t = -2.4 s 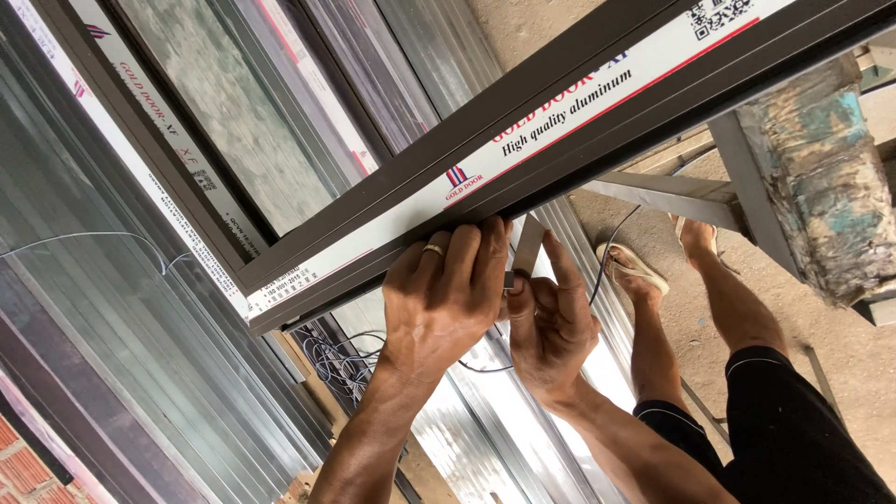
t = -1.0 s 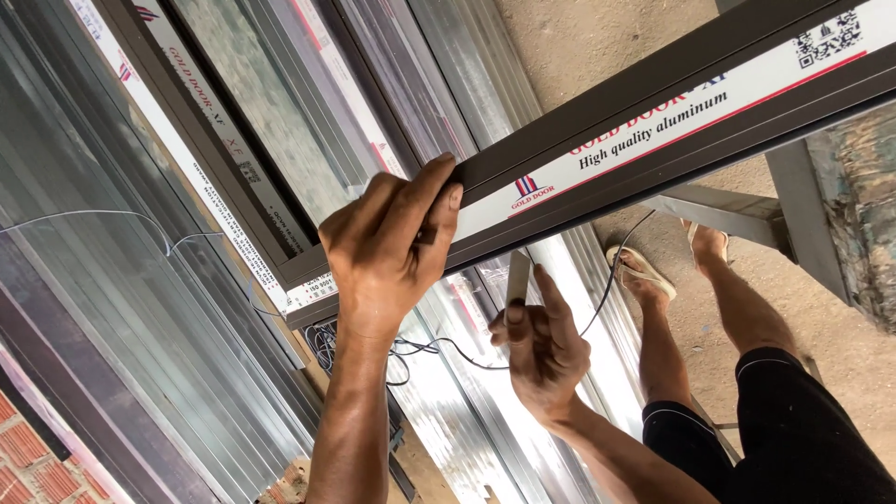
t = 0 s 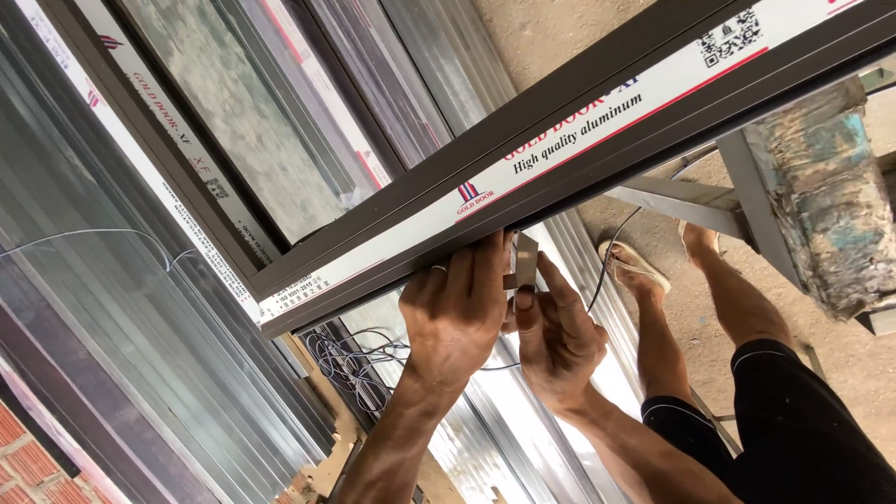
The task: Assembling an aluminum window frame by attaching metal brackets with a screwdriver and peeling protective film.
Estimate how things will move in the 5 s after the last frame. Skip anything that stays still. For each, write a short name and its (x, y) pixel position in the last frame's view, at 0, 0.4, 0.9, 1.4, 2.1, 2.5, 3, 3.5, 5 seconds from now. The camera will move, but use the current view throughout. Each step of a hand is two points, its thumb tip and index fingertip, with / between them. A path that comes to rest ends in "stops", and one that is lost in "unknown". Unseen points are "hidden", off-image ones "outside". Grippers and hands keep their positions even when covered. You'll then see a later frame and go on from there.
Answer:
flat metal blade: (525, 262) (518, 259) (492, 264) (490, 270) (484, 273) (469, 279) (433, 296) (405, 307) (571, 291)
short black rubber seal piece: (510, 281) (445, 270) (364, 255) (284, 241) (277, 243) (278, 247) (245, 265) (246, 267) (474, 299)
left hand: (503, 229)/(501, 220) (457, 268)/(462, 262) (264, 209)/(279, 201) (257, 214)/(272, 201) (247, 224)/(269, 213) (247, 227)/(269, 215) (255, 229)/(266, 215) (253, 231)/(264, 215) (479, 261)/(461, 250)
right hand: (522, 299)/(537, 261) (519, 296)/(530, 257) (492, 288)/(497, 260) (499, 296)/(501, 262) (491, 299)/(493, 270) (477, 306)/(478, 279) (445, 324)/(443, 297) (416, 327)/(412, 300) (577, 338)/(575, 317)

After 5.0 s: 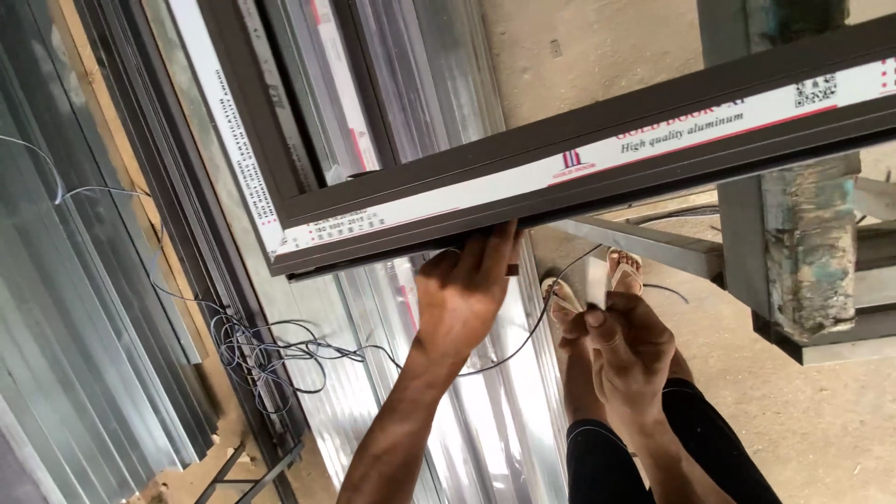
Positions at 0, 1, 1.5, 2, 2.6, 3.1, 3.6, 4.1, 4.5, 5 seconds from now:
flat metal blade: (596, 280) (568, 276) (544, 246) (573, 237) (586, 233) (591, 230) (600, 265) (610, 235) (607, 232) (613, 227)
short black rubber seal piece: (511, 269) (497, 265) (497, 263) (497, 264) (495, 263) (496, 263) (539, 265) (552, 258) stops
left hand: (522, 235)/(513, 219) (512, 228)/(521, 224) (511, 228)/(523, 224) (515, 229)/(524, 224) (518, 226)/(528, 220) (518, 228)/(528, 219) (558, 234)/(551, 208) (568, 216)/(572, 204) (576, 211)/(582, 196) (581, 215)/(584, 200)
right hand: (596, 322)/(593, 305) (584, 299)/(571, 268) (563, 265)/(551, 254) (588, 262)/(570, 256) (600, 258)/(582, 255) (602, 252)/(585, 252) (611, 293)/(592, 293) (627, 278)/(633, 255) (622, 274)/(628, 248) (609, 274)/(621, 235)

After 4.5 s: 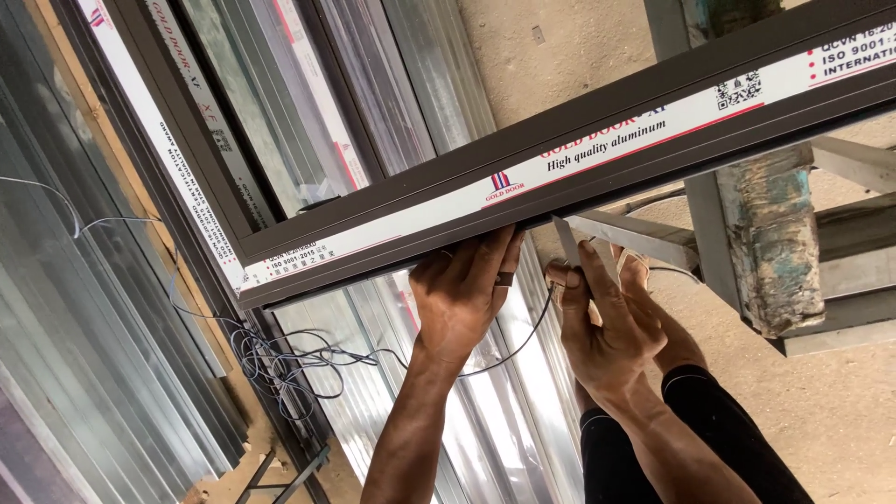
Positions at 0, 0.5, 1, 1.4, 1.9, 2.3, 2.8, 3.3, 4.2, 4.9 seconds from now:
flat metal blade: (567, 241) (567, 239) (561, 231) (550, 254) (397, 286) (385, 285) (417, 301) (384, 297) hidden hidden
short black rubber seal piece: (504, 279) (503, 283) (505, 284) (383, 289) (220, 325) (206, 333) (296, 371) (346, 322) hidden hidden
left hand: (521, 229)/(524, 215) (524, 234)/(523, 220) (522, 242)/(523, 236) (364, 304)/(377, 299) (226, 340)/(251, 332) (218, 344)/(238, 338) (332, 335)/(329, 317) (356, 310)/(352, 302) (435, 301)/(437, 288) (536, 441)/(541, 443)
right hand: (585, 282)/(587, 257) (567, 285)/(573, 247) (583, 282)/(575, 240) (561, 297)/(569, 261) (416, 319)/(409, 278) (393, 315)/(390, 275) (419, 335)/(423, 291) (399, 322)/(385, 291) (424, 326)/(426, 345) (728, 412)/(715, 393)

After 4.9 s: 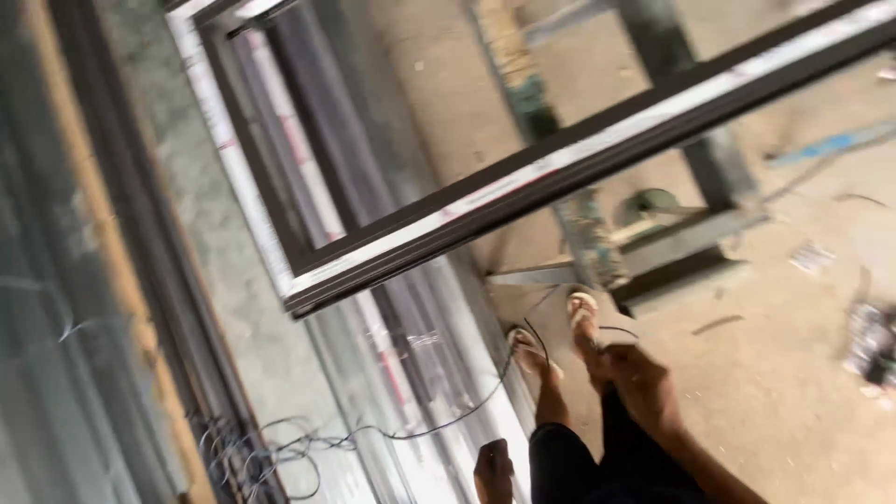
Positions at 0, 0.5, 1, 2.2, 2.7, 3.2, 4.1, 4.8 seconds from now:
stack of black metal hinge brackets: hidden hidden hidden outside outside outside (872, 454) (800, 441)
left hand: (501, 442)/(507, 447) (475, 398)/(477, 404) (592, 404)/(602, 411) outside unknown
right hand: (608, 358)/(600, 350) (741, 220)/(751, 221) (807, 385)/(794, 392) outside outside outside (885, 413)/(835, 399) (819, 404)/(752, 364)

